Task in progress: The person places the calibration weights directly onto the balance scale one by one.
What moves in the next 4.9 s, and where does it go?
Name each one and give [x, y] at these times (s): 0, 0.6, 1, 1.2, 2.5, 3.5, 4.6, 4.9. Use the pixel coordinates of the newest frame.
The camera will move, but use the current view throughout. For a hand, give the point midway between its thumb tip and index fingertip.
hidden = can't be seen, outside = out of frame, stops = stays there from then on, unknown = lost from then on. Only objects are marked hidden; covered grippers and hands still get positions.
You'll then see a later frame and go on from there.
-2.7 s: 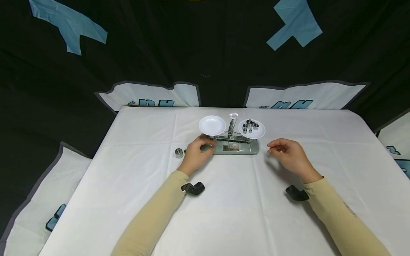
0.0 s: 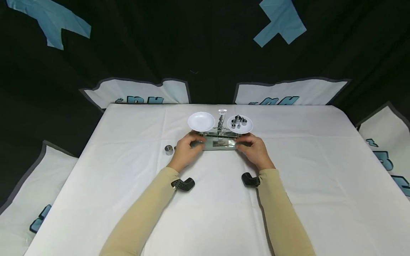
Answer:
left hand: [199, 143] [199, 143] [200, 143] [200, 143] [154, 121] [160, 148] [165, 151] [166, 151]

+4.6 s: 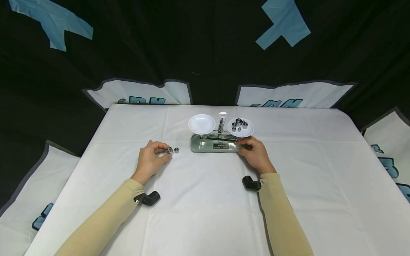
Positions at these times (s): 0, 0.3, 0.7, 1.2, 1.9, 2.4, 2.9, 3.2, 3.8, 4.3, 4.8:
large steel calibration weight: [169, 150] [169, 150] [169, 150] [169, 151] [165, 143] [166, 125] [182, 117] [190, 114] [203, 117] stops
left hand: [165, 152] [166, 152] [166, 153] [167, 153] [162, 143] [162, 127] [178, 117] [187, 114] [200, 117] stops

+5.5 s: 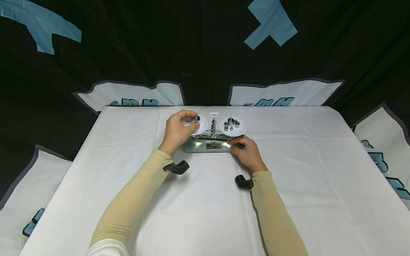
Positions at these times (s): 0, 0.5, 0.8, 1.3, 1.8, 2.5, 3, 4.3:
left hand: [193, 120] [190, 120] [183, 119] [162, 122] [152, 134] [161, 146] [166, 149] [167, 151]

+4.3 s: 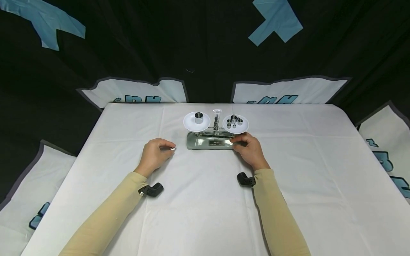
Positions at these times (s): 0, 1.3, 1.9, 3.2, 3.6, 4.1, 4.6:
small steel calibration weight: [172, 148] [172, 142] [170, 121] [191, 119] [191, 119] [191, 120] [191, 123]
left hand: [170, 148] [169, 142] [168, 121] [188, 120] [188, 120] [188, 120] [185, 118]

